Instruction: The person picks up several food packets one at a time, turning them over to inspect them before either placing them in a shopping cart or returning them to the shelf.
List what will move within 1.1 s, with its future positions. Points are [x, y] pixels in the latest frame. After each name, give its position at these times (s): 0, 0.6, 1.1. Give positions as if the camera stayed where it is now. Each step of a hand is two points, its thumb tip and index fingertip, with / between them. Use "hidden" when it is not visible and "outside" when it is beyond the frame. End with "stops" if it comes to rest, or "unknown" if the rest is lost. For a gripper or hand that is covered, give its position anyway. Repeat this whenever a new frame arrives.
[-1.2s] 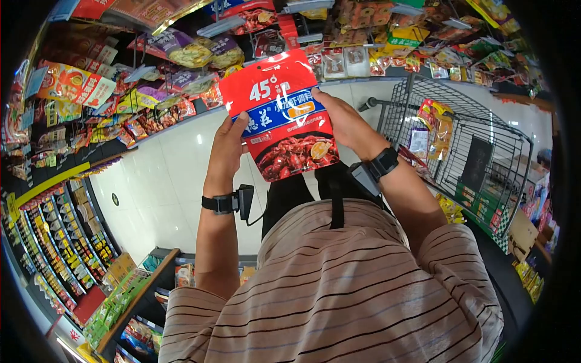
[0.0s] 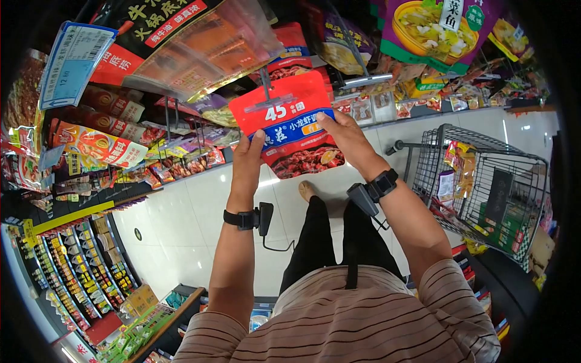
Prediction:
red and blue crayfish seasoning packet: [290, 129] [288, 123] [282, 91]
left hand: [259, 131]/[264, 122] [257, 125]/[264, 121] [253, 98]/[256, 103]
right hand: [320, 115]/[311, 116] [317, 107]/[309, 110] [304, 74]/[296, 77]

